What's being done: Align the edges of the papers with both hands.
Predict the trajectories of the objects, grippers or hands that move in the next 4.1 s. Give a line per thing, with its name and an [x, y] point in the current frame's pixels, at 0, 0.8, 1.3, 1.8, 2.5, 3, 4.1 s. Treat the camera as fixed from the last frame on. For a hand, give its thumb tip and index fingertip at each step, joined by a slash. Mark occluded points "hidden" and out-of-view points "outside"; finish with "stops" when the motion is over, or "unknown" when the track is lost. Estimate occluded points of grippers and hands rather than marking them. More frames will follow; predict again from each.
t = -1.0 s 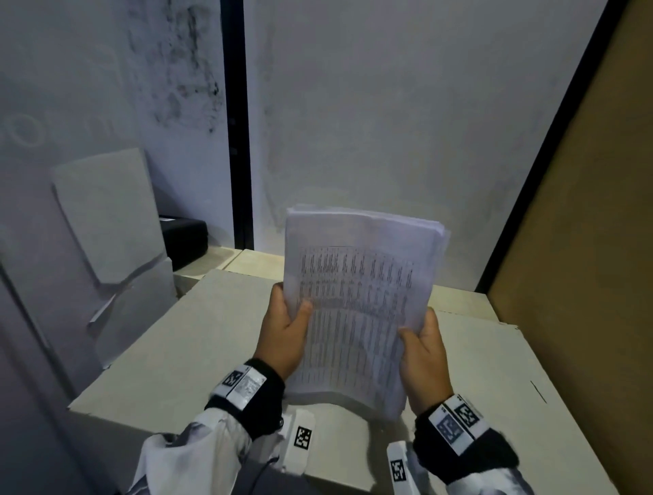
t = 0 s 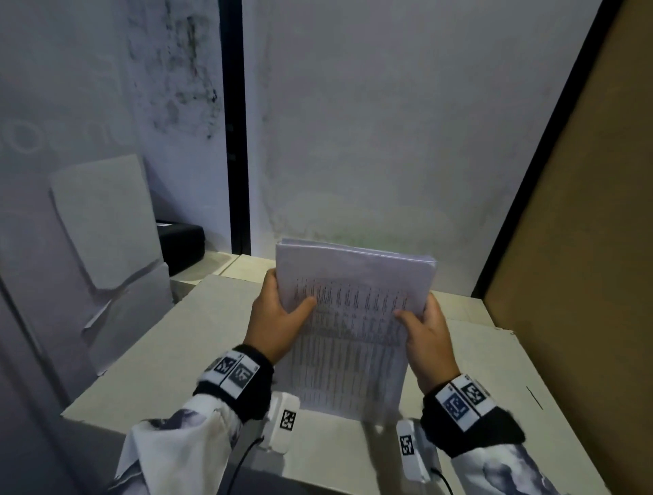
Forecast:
stack of printed white papers: [350, 332] [358, 343] [355, 340] [349, 337] [347, 341] [351, 331] [356, 330]
left hand: [314, 294]/[295, 267] [304, 241]/[298, 266] [303, 244]/[289, 251] [293, 256]/[299, 260] [315, 358]/[308, 341] [319, 352]/[322, 346] [323, 358]/[318, 356]
right hand: [397, 307]/[402, 284] [422, 256]/[417, 294] [395, 287]/[400, 286] [388, 344]/[393, 326] [378, 366]/[379, 342] [370, 350]/[362, 336] [376, 371]/[366, 359]

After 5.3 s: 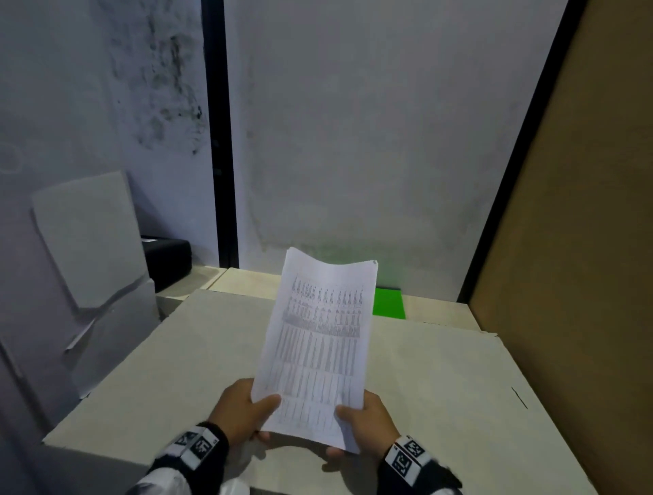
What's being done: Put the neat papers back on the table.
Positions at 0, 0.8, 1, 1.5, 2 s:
stack of printed white papers: [320, 345] [211, 363] [203, 363] [197, 358] [196, 358]
left hand: [278, 400]/[286, 398] [151, 397]/[144, 396] [138, 383]/[132, 385] [121, 389]/[132, 375] [123, 395]/[131, 378]
right hand: [339, 414]/[328, 397] [233, 418]/[236, 410] [225, 416]/[222, 410] [227, 412]/[217, 402] [198, 418]/[207, 406]

